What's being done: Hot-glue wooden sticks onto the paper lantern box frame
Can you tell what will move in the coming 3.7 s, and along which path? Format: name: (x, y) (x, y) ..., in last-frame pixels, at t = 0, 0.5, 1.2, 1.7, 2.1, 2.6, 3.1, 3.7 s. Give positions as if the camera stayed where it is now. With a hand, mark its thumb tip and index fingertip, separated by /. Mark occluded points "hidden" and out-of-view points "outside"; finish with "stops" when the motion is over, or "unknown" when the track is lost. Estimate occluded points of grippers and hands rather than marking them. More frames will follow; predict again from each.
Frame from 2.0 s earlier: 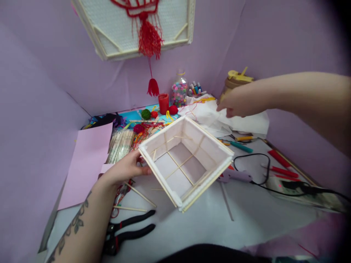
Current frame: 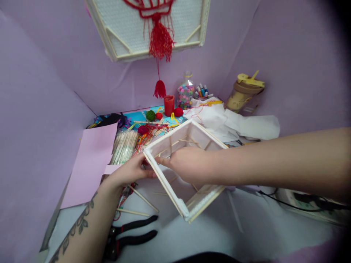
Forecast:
left hand: (160, 175)/(160, 163) (145, 165)/(145, 140) outside (180, 220)/(165, 175) (181, 216)/(168, 175) unknown
right hand: (181, 172)/(159, 162) (216, 135)/(192, 134) unknown

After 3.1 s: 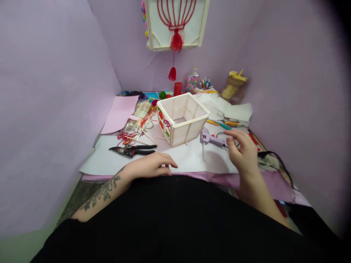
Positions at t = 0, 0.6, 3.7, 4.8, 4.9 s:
lilac hot glue gun: (212, 138) (212, 138) (187, 85) (169, 104) (169, 104)
left hand: (173, 173)/(178, 170) (147, 141)/(145, 146) unknown
right hand: (229, 138)/(223, 134) (234, 137)/(228, 135) (186, 93)/(188, 100) (170, 110)/(173, 116) (170, 110)/(172, 117)

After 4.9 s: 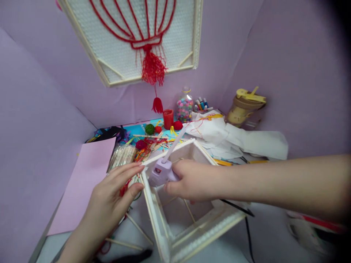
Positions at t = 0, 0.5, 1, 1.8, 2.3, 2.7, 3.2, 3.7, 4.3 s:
lilac hot glue gun: (163, 172) (163, 174) (163, 175) (164, 175) (165, 176) (165, 175) (165, 174) (165, 177) (168, 179)
right hand: (166, 190)/(173, 193) (164, 191)/(173, 192) (165, 191)/(173, 192) (164, 192)/(175, 192) (168, 194)/(175, 192) (167, 192)/(175, 192) (165, 192)/(173, 191) (164, 195)/(173, 195) (169, 199)/(176, 198)

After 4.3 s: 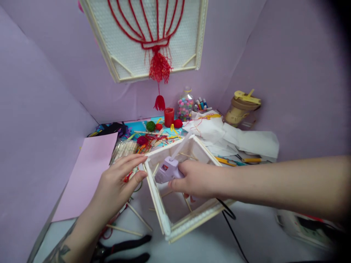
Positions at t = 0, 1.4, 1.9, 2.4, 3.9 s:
lilac hot glue gun: (168, 170) (173, 177) stops
right hand: (170, 187)/(175, 188) (177, 167)/(177, 167) stops

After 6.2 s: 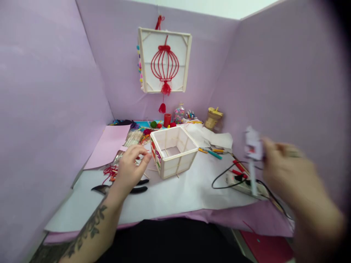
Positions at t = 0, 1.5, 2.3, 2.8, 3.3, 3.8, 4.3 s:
lilac hot glue gun: (254, 146) (206, 161) stops
left hand: (149, 154)/(149, 157) (149, 156)/(147, 159) (147, 157)/(147, 159) (156, 168)/(156, 154) (150, 164)/(138, 146) (148, 161)/(143, 145) (151, 169)/(154, 149)
right hand: (261, 157)/(255, 144) (202, 155)/(201, 159) (231, 190)/(231, 193) unknown

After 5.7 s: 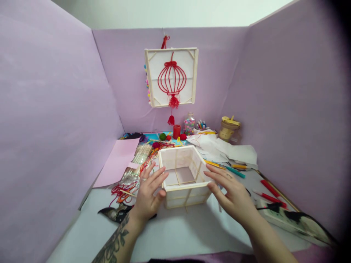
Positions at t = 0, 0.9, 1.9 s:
left hand: (164, 194)/(169, 174) (159, 174)/(157, 169) (166, 155)/(166, 161)
right hand: (208, 183)/(203, 174) (217, 202)/(214, 193) (212, 181)/(205, 176)

